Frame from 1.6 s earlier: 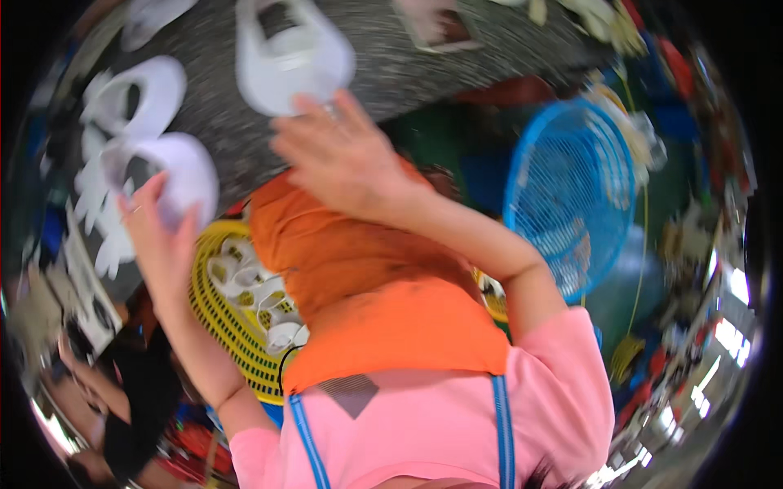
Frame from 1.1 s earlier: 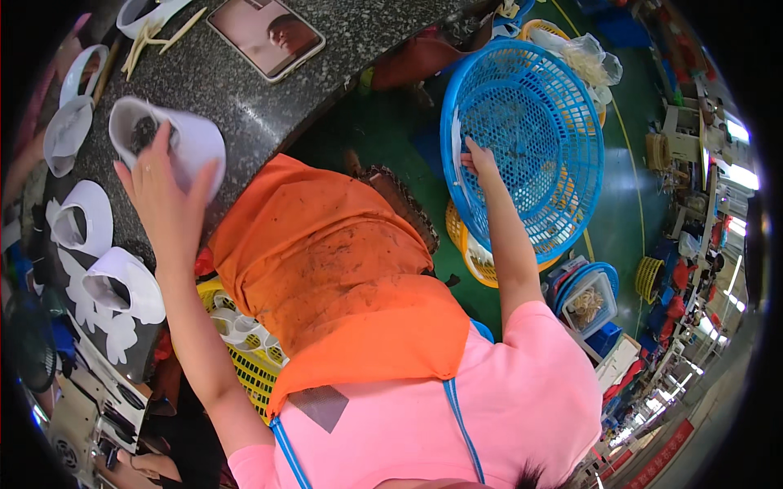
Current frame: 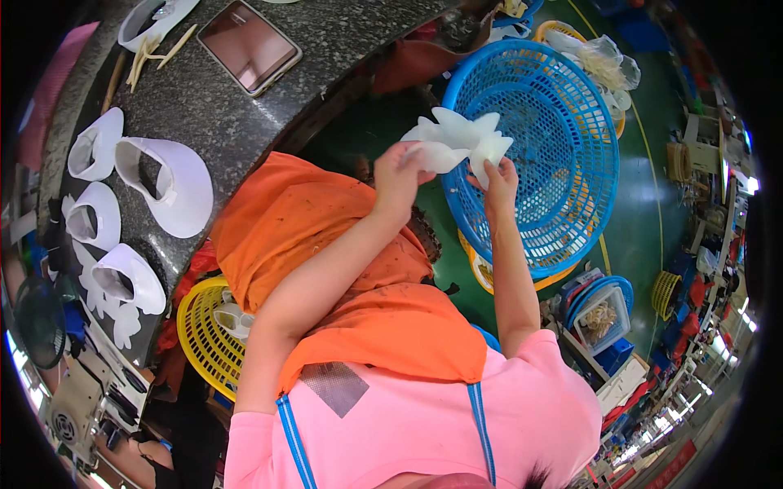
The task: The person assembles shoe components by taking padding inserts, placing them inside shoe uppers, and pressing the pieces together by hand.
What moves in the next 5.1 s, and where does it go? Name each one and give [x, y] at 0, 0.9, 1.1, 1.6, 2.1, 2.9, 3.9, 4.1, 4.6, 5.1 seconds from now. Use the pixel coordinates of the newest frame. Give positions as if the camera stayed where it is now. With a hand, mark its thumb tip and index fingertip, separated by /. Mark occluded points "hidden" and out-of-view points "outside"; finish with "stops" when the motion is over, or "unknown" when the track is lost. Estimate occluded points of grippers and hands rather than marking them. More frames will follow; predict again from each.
bunch of white toe inserts: [460, 138] [552, 144] [515, 122] [290, 210] [241, 252] [242, 307] [245, 290] [232, 316] [195, 260] [197, 256]
white crescent toe insert: hidden hidden hidden hidden hidden hidden [299, 197] [282, 284] [211, 197] [214, 196]
left hand: [426, 154]/[430, 146] [447, 192]/[451, 184] [453, 191]/[454, 193] [272, 236]/[268, 223] [229, 259]/[227, 251] [219, 276]/[218, 260] [232, 310]/[229, 308] [245, 307]/[241, 305] [182, 211]/[184, 219] [182, 206]/[184, 214]
right hand: [485, 161]/[488, 154] [556, 157]/[559, 147] [530, 136]/[527, 124] [288, 191]/[279, 187] [247, 210]/[231, 187] [300, 276]/[281, 273] [300, 142]/[307, 166] [286, 267]/[284, 250] [211, 173]/[233, 158] [215, 171]/[239, 157]

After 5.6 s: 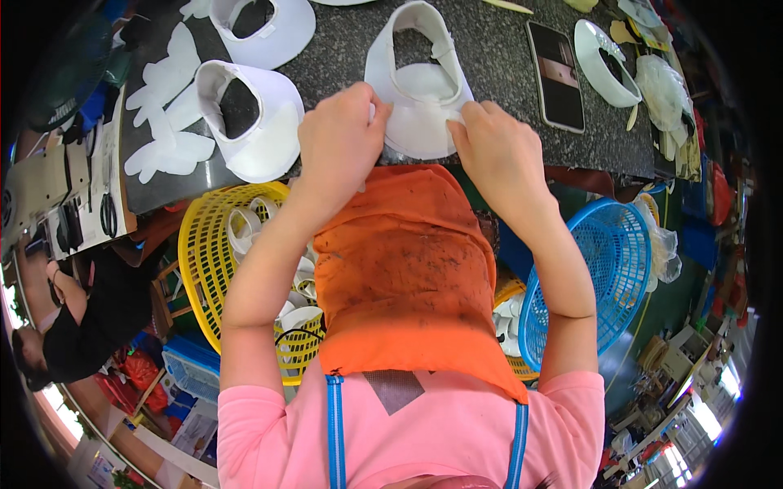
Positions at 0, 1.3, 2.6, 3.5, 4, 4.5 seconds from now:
white shoe upper with bow: [418, 83] [393, 62] stops
white shoe upper: [263, 29] [263, 29] [263, 29] [263, 29] outside outside
bunch of white toe inserts: [369, 122] hidden hidden outside outside [289, 15]
white crescent toe insert: [420, 131] [399, 115] stops
left hand: [387, 104]/[371, 112] outside [332, 11]/[317, 8] outside [256, 26]/outside [261, 17]/[261, 13]
right hand: [455, 125]/[470, 127] outside outside [287, 5]/outside outside [300, 2]/[313, 5]

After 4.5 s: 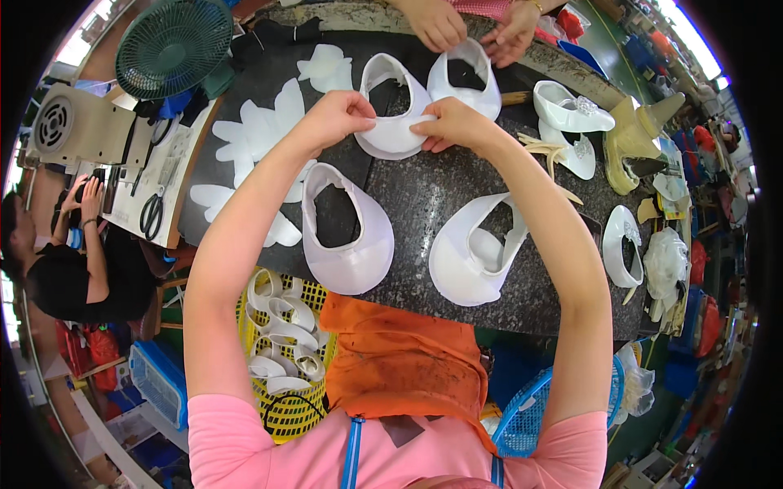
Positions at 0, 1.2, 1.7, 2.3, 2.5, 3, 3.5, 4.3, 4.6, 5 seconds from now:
white shoe upper with bow: [475, 251] [475, 251] [475, 251] [475, 251] [475, 251] [475, 251] [475, 251] [475, 251] [485, 261] [488, 288]
white crescent toe insert: [462, 282] [462, 282] [462, 282] [462, 282] [462, 282] [462, 282] [462, 282] [462, 282] [462, 301] [475, 326]
long white heel insert: hidden hidden hidden hidden [256, 185] [260, 189] [134, 204] [572, 294] [561, 291] [570, 276]
left hand: [372, 125]/[372, 120] [340, 149]/[344, 120] [267, 248]/[257, 230] [263, 239]/[259, 236] [261, 230]/[250, 223] [239, 190]/[236, 189] [128, 219]/[119, 217] [457, 321]/[457, 295] [458, 288]/[472, 272] [468, 309]/[466, 276]
right hand: [410, 129]/[416, 133] [434, 174]/[423, 161] [302, 248]/[299, 235] [283, 138]/[292, 133] [273, 180]/[275, 171] [284, 209]/[291, 209] [264, 234]/[263, 189] [569, 337]/[566, 324] [576, 336]/[581, 310] [486, 319]/[565, 288]

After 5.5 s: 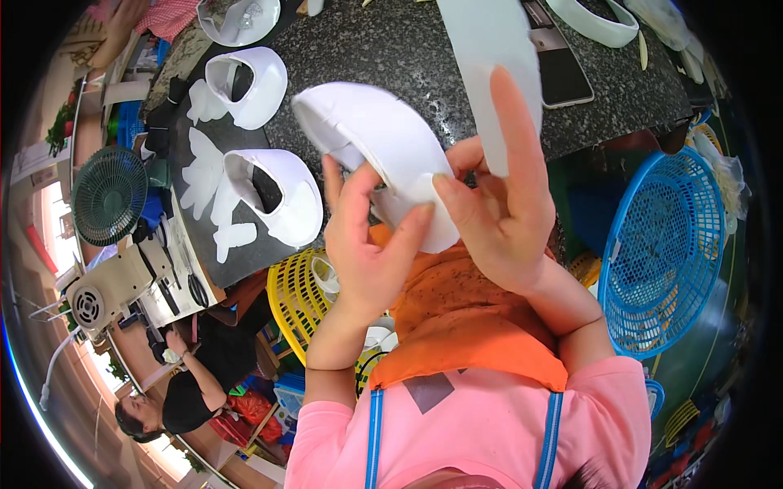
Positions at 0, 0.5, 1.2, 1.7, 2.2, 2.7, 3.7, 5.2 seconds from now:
white shoe upper with bow: [382, 156] [402, 149] [405, 183] [396, 164] [405, 170] [402, 175] [408, 169] [451, 170]
long white heel insert: [492, 67] [501, 78] [393, 87] [390, 81] [419, 96] [396, 130] [399, 127] [414, 110]
left hand: [425, 210]/[386, 155] [396, 162]/[378, 126] [379, 146]/[370, 112] [361, 148]/[355, 117] [379, 151]/[373, 146] [357, 148]/[351, 137] [364, 144]/[355, 140] [423, 154]/[415, 133]
right hand: [449, 182]/[488, 89] [551, 127]/[570, 80] [449, 79]/[427, 86] [455, 67]/[431, 73] [465, 86]/[449, 92] [426, 99]/[441, 109] [438, 99]/[456, 88] [507, 178]/[507, 176]

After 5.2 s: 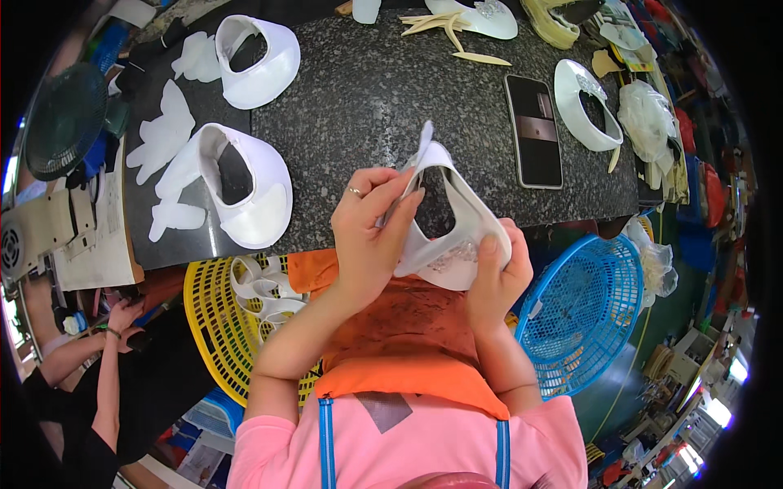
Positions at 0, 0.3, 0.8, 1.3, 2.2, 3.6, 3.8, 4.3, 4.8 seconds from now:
white shoe upper with bow: [450, 220] [453, 220] [441, 198] [373, 135] [349, 145] [388, 128] [399, 152] [414, 163] [391, 128]
long white heel insert: [420, 153] [417, 156] [395, 220] [344, 201] [320, 185] [364, 157] [366, 177] [376, 179] [372, 182]
left hand: [413, 194]/[414, 174] [395, 219]/[424, 214] [329, 225]/[404, 197] [290, 205]/[315, 168] [273, 192]/[322, 171] [375, 180]/[360, 124] [334, 161]/[342, 108] [352, 166]/[371, 119] [284, 139]/[315, 95]
right hand: [479, 235]/[478, 233] [510, 160]/[504, 173] [463, 94]/[455, 97] [456, 127]/[424, 124] [404, 174]/[414, 122] [468, 109]/[473, 96] [550, 103]/[543, 85] [434, 193]/[452, 172] [456, 177]/[470, 163]

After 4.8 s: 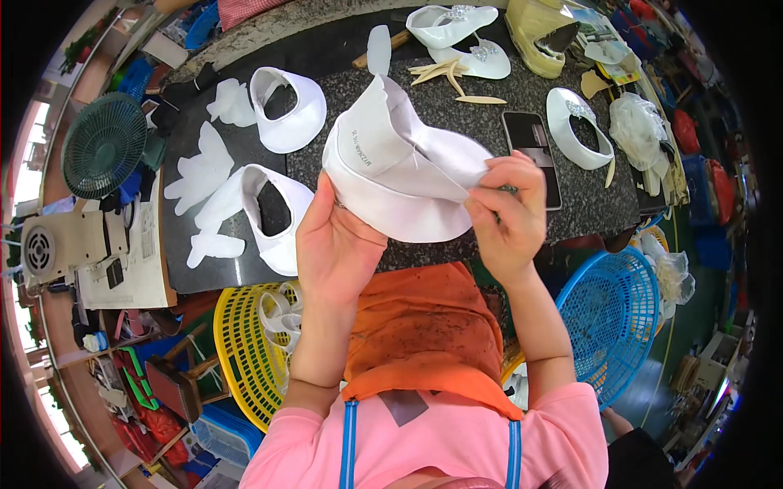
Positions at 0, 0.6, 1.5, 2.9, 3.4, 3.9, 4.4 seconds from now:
white shoe upper with bow: [404, 169] [281, 166] [413, 185] [459, 182] [462, 183] [461, 178] [451, 167]
beige foam padding strip: [481, 100] [468, 99] [430, 208] [462, 204] [457, 203] [453, 201] [448, 200]
left hand: [317, 180]/[341, 143] [346, 225]/[347, 211] [431, 258]/[431, 231] [451, 249]/[449, 227] [451, 248]/[451, 230] [451, 243]/[453, 223] [439, 247]/[443, 220]
right hand: [460, 205]/[470, 192] [470, 120]/[476, 112] [437, 207]/[438, 200] [468, 200]/[477, 198] [469, 197]/[476, 193] [478, 201]/[478, 192] [480, 230]/[462, 202]

